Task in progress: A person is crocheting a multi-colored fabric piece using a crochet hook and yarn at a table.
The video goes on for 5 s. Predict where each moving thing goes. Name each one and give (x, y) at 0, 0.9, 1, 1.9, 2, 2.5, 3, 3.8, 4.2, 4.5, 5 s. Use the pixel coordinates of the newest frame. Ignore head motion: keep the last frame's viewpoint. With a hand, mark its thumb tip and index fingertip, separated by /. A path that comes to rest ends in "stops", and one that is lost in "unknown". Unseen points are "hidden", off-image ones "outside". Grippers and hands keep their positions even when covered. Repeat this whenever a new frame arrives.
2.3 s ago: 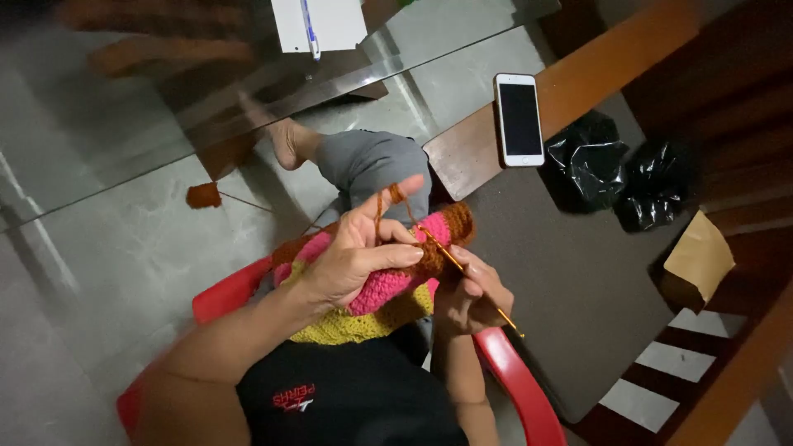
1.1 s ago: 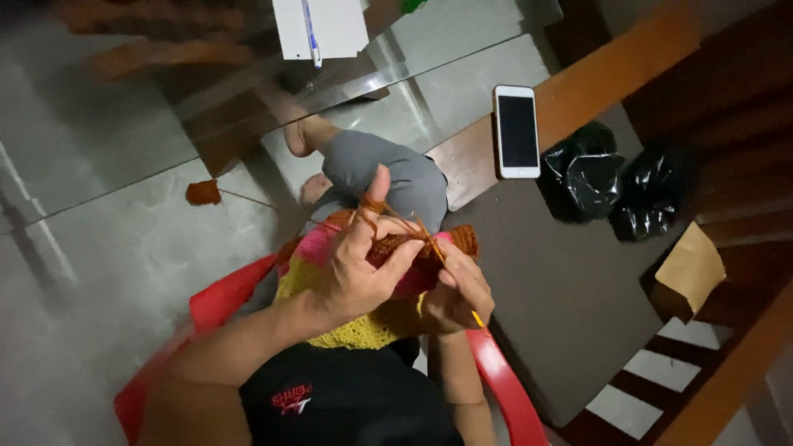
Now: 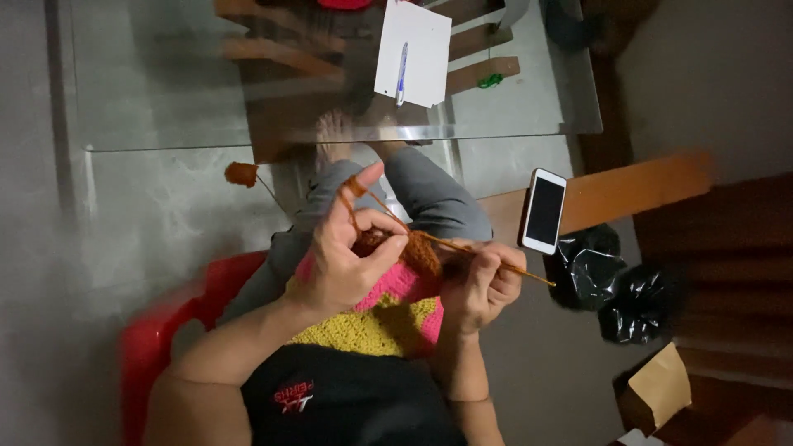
orange crochet hook: (483, 256) (490, 286) (495, 281) (499, 223) (488, 218) (576, 244) (524, 270) (551, 256) (543, 275) (511, 273) (528, 305)
yellow, pink and brown crocheted piece: (378, 295) (378, 326) (382, 325) (406, 289) (407, 288) (448, 301) (438, 296) (438, 297) (444, 297) (438, 302) (432, 305)
left hand: (405, 242)/(382, 169) (385, 219)/(386, 197) (383, 230)/(386, 237) (455, 229)/(431, 122) (452, 227)/(426, 119) (552, 243)/(599, 167) (485, 247)/(480, 134) (474, 251)/(498, 160) (472, 233)/(495, 156) (475, 224)/(486, 152) (487, 264)/(489, 160)
right hand: (498, 255)/(483, 254) (505, 301)/(488, 282) (507, 291)/(491, 273) (507, 223)/(492, 216) (496, 218)/(484, 214) (579, 258)/(579, 223) (512, 260)/(506, 238) (570, 260)/(549, 251) (550, 275)/(531, 262) (504, 259)/(490, 246) (527, 316)/(511, 287)

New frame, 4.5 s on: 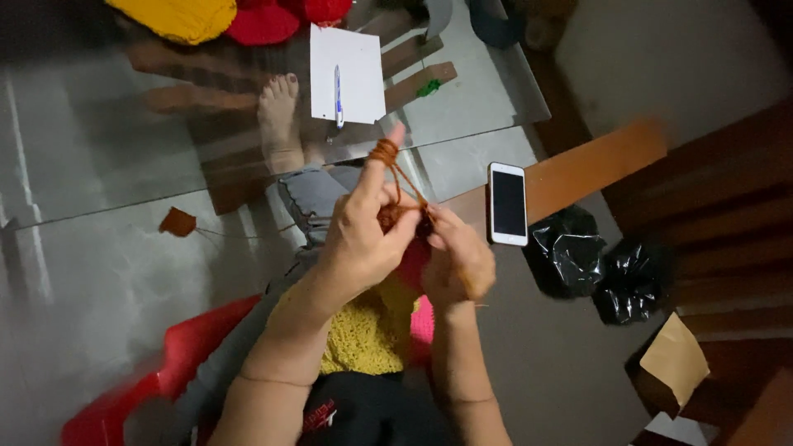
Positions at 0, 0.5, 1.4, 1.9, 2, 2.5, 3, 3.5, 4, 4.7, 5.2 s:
orange crochet hook: (454, 254) (474, 284) (490, 240) (453, 245) (482, 264) (471, 239) (478, 238) (490, 278) (501, 276) (470, 263) (466, 275)
yellow, pink and brown crocheted piece: (382, 302) (374, 306) (385, 297) (382, 303) (381, 303) (386, 306) (371, 322) (375, 341) (373, 345) (371, 348) (369, 352)
left hand: (408, 211)/(396, 131) (425, 250)/(405, 140) (432, 244)/(420, 143) (425, 243)/(423, 158) (424, 246)/(422, 160) (433, 249)/(446, 193) (366, 239)/(349, 247) (425, 274)/(359, 147) (401, 278)/(384, 164) (426, 293)/(412, 184) (414, 295)/(394, 187)
right hand: (441, 240)/(428, 230) (472, 294)/(457, 269) (496, 238)/(481, 228) (436, 256)/(437, 236) (459, 258)/(447, 237) (482, 237)/(467, 232) (496, 223)/(478, 227) (480, 277)/(474, 262) (511, 283)/(501, 265) (474, 269)/(461, 256) (466, 301)/(461, 274)

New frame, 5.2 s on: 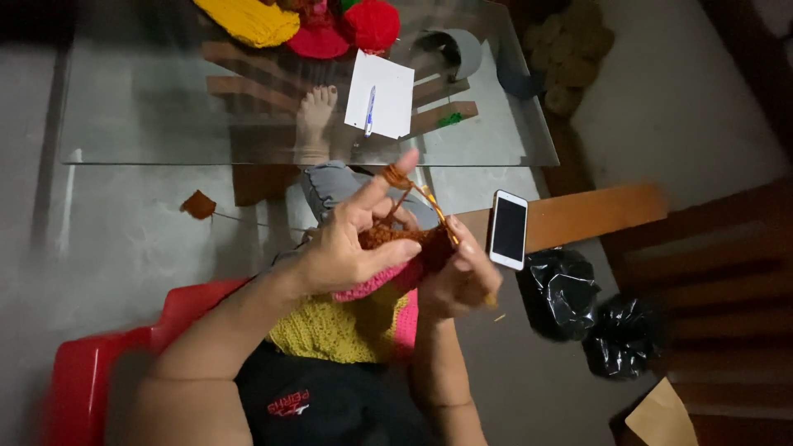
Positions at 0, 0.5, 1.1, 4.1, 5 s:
orange crochet hook: (463, 251) (480, 253) (488, 281) (461, 238) (476, 237)
yellow, pink and brown crocheted piece: (367, 301) (364, 296) (366, 296) (361, 305) (381, 308)
left hand: (416, 254)/(414, 157) (404, 251)/(414, 186) (412, 247)/(420, 183) (250, 190)/(263, 140) (351, 251)/(353, 249)
right hand: (460, 273)/(459, 251) (503, 259)/(484, 250) (492, 287)/(486, 267) (469, 241)/(465, 238) (494, 223)/(478, 230)

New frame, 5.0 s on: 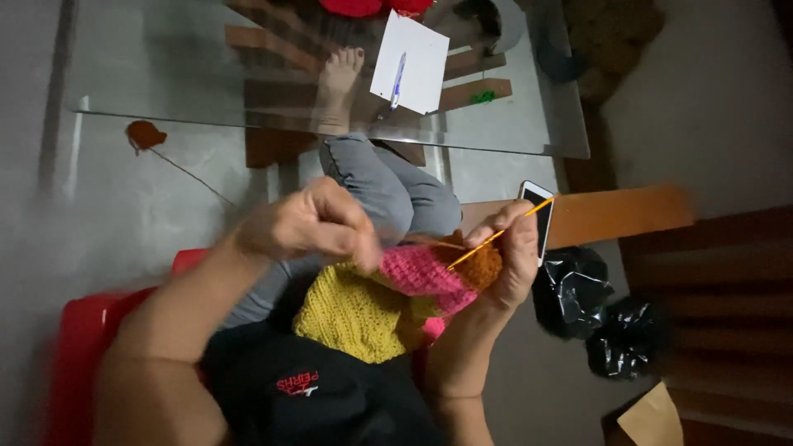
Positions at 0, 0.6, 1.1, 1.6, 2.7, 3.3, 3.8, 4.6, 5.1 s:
orange crochet hook: (501, 233) (512, 227) (529, 230) (486, 226) (514, 237) (518, 248) (521, 246) (494, 230) (494, 219)
yellow, pink and brown crocheted piece: (392, 297) (393, 293) (413, 274) (403, 277) (401, 273) (404, 282) (405, 282) (403, 282) (402, 276)
left hand: (370, 242)/(372, 239) (455, 263)/(488, 126) (487, 234)/(484, 109) (468, 216)/(459, 125) (467, 235)/(485, 187) (461, 237)/(455, 103) (463, 249)/(472, 151) (475, 231)/(463, 134) (469, 230)/(467, 137)
right hand: (523, 220)/(505, 225) (534, 225)/(513, 223) (545, 227)/(524, 221) (475, 216)/(476, 214) (533, 237)/(517, 230) (544, 245)/(526, 243) (542, 252)/(530, 246) (490, 226)/(493, 221) (519, 222)/(503, 215)

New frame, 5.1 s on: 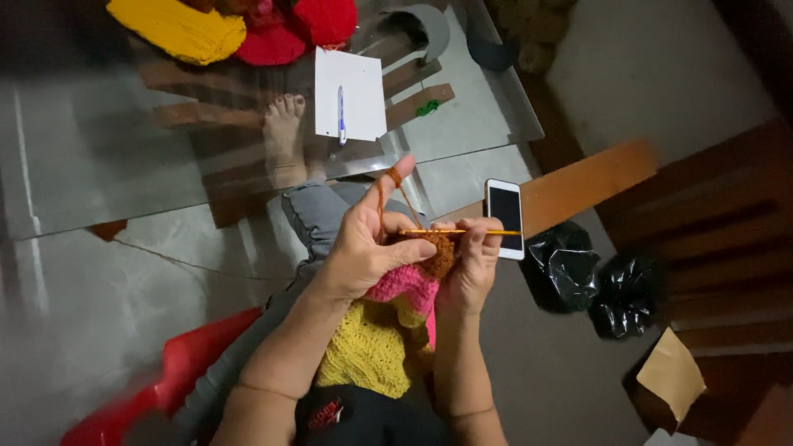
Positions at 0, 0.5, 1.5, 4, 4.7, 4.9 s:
orange crochet hook: (461, 232) (495, 251) (488, 256) hidden (534, 260) (507, 248)
yellow, pink and brown crocheted piece: (387, 312) (385, 316) (390, 315) (406, 296) (392, 309) (390, 306)
left hand: (437, 253)/(413, 163) (426, 270)/(429, 180) (438, 256)/(423, 173) (425, 228)/(422, 188) (421, 230)/(419, 195) (418, 233)/(417, 203)
right hand: (484, 230)/(468, 225) (518, 257)/(499, 247) (502, 262)/(490, 250) (549, 426)/(547, 442) (537, 256)/(515, 241) (480, 236)/(486, 228)

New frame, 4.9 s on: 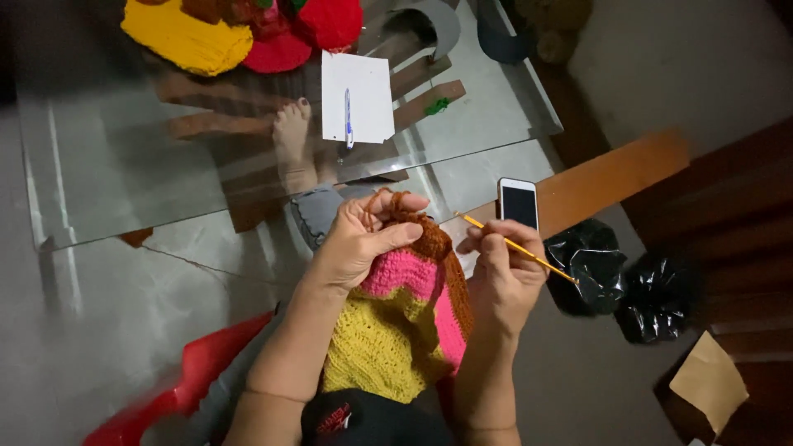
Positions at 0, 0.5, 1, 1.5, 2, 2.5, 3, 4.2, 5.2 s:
orange crochet hook: (518, 247) (500, 257) (498, 255) (494, 257) (480, 243) (473, 237) (492, 238) (497, 237) (507, 268)
left hand: (424, 232)/(423, 202) (421, 233)/(420, 212) (420, 231)/(421, 218) (421, 231)/(420, 221) (438, 248)/(435, 214) (422, 228)/(367, 143) (383, 243)/(416, 184) (425, 259)/(424, 195) (425, 258)/(423, 223)
right hand: (489, 234)/(495, 226) (472, 241)/(472, 238) (469, 238)/(470, 237) (459, 242)/(459, 240) (447, 236)/(450, 229) (462, 230)/(455, 214) (502, 230)/(482, 229) (517, 228)/(494, 229) (512, 273)/(484, 264)

